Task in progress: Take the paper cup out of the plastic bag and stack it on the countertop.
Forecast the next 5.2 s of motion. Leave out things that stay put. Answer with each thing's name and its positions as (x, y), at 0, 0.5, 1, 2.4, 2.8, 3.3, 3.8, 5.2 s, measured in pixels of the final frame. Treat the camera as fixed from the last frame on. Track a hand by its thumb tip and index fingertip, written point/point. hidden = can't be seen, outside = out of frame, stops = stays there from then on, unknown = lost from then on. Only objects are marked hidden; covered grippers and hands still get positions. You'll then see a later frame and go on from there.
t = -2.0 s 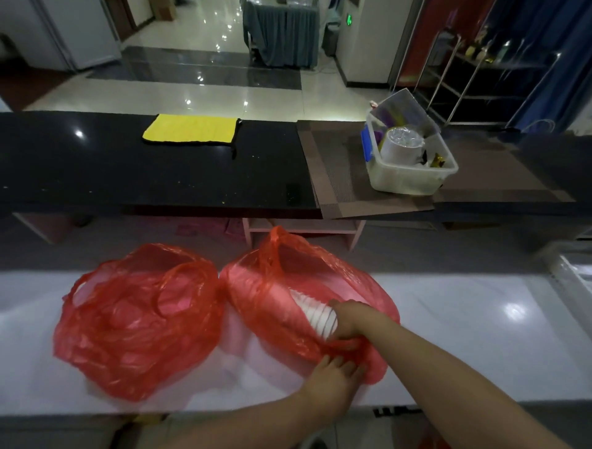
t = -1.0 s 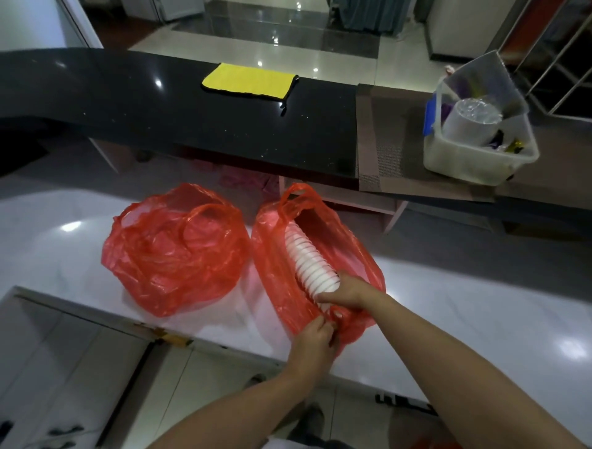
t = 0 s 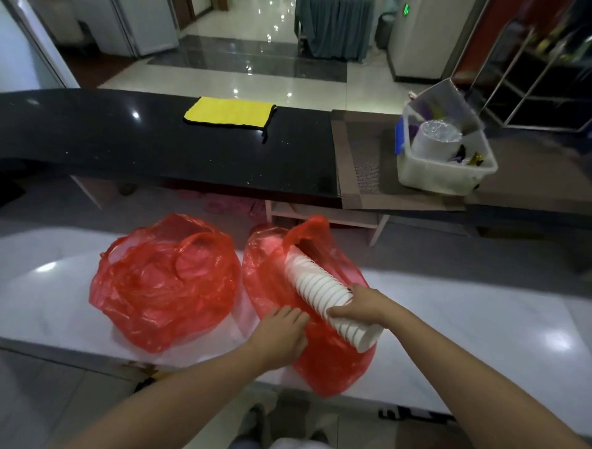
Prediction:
tall stack of white paper cups: (324, 293) (348, 306) (375, 326) (390, 411) outside outside outside outside
red plastic bag: (305, 305) (327, 321) (349, 331) (337, 315) (337, 315) (337, 315) (337, 315) hidden
left hand: (304, 335)/(302, 325) (298, 265)/(305, 249) (327, 263)/(327, 252) (328, 326)/(333, 331) (267, 354)/(273, 360) outside outside outside
right hand: (327, 310)/(345, 288) (361, 334)/(377, 304) (392, 373)/(412, 339) outside/(435, 441) outside (273, 434)/(270, 415) outside outside

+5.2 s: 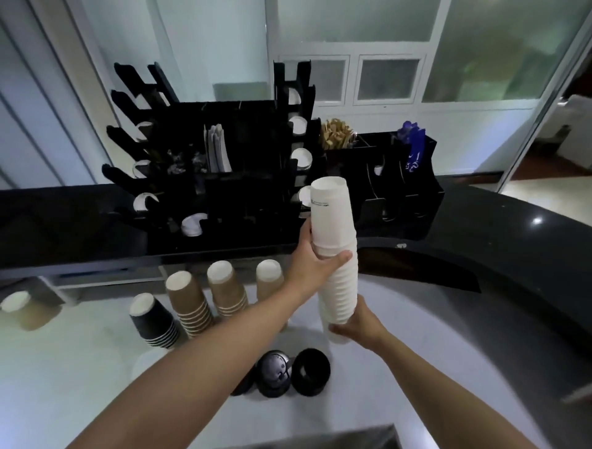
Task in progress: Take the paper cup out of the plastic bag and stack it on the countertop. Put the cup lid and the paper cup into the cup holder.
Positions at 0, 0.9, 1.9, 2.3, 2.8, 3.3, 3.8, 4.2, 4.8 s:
stack of black lids: (311, 371) (311, 371) (313, 369) (314, 371) (337, 359) (397, 288) (435, 193) (434, 163) (430, 169)
left hand: (353, 253)/(320, 217) (340, 278)/(311, 240) (296, 382)/(310, 360) (293, 394)/(307, 373) (325, 373)/(334, 352) (399, 312)/(405, 278) (433, 218)/(438, 184) (430, 187)/(433, 156) (426, 190)/(430, 164)
right hand: (329, 330)/(346, 294) (323, 318)/(335, 297) (319, 367)/(327, 359) (316, 361)/(319, 374) (341, 349)/(340, 359) (410, 282)/(405, 285) (449, 186)/(441, 193) (451, 161)/(442, 170) (436, 181)/(438, 166)

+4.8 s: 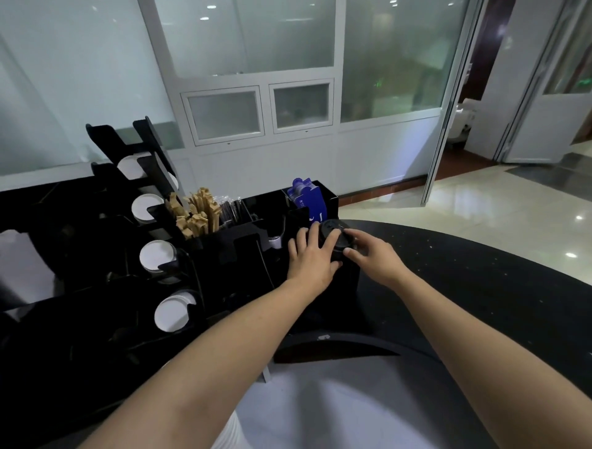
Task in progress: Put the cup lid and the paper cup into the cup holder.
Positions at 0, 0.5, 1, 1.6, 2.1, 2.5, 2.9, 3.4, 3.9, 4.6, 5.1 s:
stack of black lids: (334, 239) (334, 260) (330, 267) (310, 288) hidden hidden hidden hidden hidden hidden hidden
stack of black lids: outside outside outside outside outside outside outside outside outside (284, 269) (277, 258)
left hand: (337, 261)/(334, 227) (336, 273)/(328, 257) (334, 285)/(330, 264) outside/(275, 443) outside outside outside outside outside (237, 281)/(268, 266) (241, 281)/(257, 273)
right hand: (346, 251)/(345, 229) (347, 269)/(340, 259) (350, 280)/(344, 262) (297, 407)/(293, 381) outside outside outside outside outside/(311, 431) (288, 296)/(290, 242) (286, 284)/(276, 236)

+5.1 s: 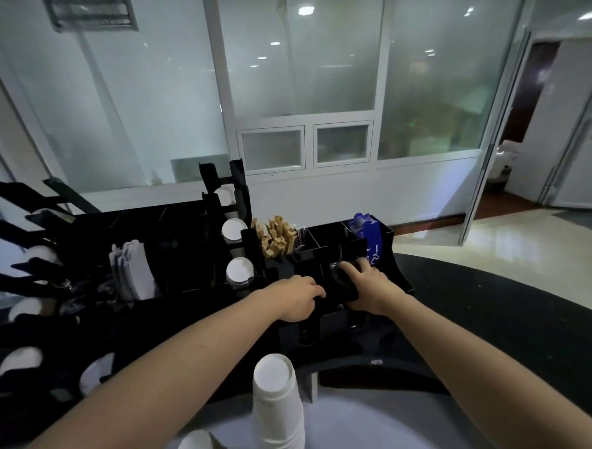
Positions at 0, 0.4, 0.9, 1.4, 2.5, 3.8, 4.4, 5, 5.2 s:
stack of black lids: (344, 280) (344, 286) (345, 293) (346, 300) hidden hidden hidden hidden hidden
stack of black lids: outside outside outside outside outside outside (303, 348) (300, 299) (290, 299)
left hand: (313, 297)/(324, 293) (313, 305)/(324, 301) (307, 306)/(317, 304) (315, 297)/(326, 296) outside outside (220, 382)/(230, 369) (249, 298)/(254, 295) (252, 297)/(258, 294)
right hand: (347, 306)/(340, 262) (352, 310)/(337, 270) (347, 315)/(342, 283) (353, 304)/(344, 283) outside outside (287, 381)/(288, 301) (299, 328)/(291, 275) (301, 326)/(287, 275)

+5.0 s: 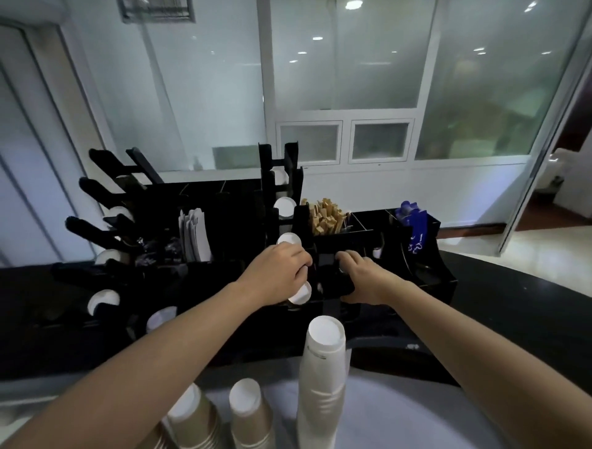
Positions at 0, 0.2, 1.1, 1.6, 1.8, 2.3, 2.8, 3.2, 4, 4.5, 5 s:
stack of black lids: (345, 275) (335, 274) (346, 288) hidden hidden hidden hidden hidden hidden hidden hidden
stack of black lids: outside outside outside outside outside outside outside outside outside (204, 320) (231, 289)
left hand: (305, 264)/(308, 263) (306, 264)/(310, 263) (294, 277)/(299, 278) (209, 318)/(222, 312) (154, 357)/(173, 348) outside outside outside outside (149, 367)/(166, 347) (160, 334)/(176, 322)
right hand: (342, 301)/(338, 252) (343, 301)/(333, 253) (361, 290)/(343, 268) (278, 291)/(272, 275) (209, 344)/(208, 323) outside outside outside outside/(178, 440) (200, 350)/(203, 291) (231, 308)/(231, 261)

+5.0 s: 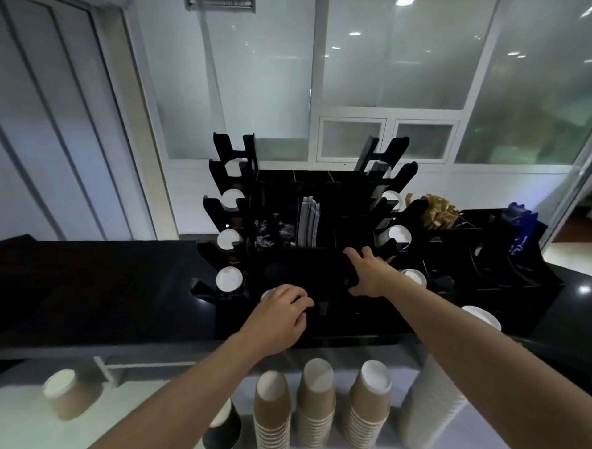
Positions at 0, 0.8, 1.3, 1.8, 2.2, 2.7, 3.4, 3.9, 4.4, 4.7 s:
stack of black lids: (350, 275) (359, 294) hidden hidden hidden hidden hidden hidden hidden hidden
stack of white lids: outside outside outside outside outside outside outside outside (270, 324) (290, 269)
left hand: (305, 311)/(311, 301) (317, 312)/(324, 297) (317, 326)/(327, 305) (309, 330)/(317, 312) (231, 412)/(244, 390) outside outside outside (247, 361)/(243, 308) (274, 297)/(276, 254)
right hand: (351, 293)/(347, 249) (352, 309)/(350, 275) (357, 299)/(355, 276) (352, 305)/(348, 278) (269, 399)/(266, 379) outside outside outside (267, 365)/(262, 313) (286, 298)/(287, 254)

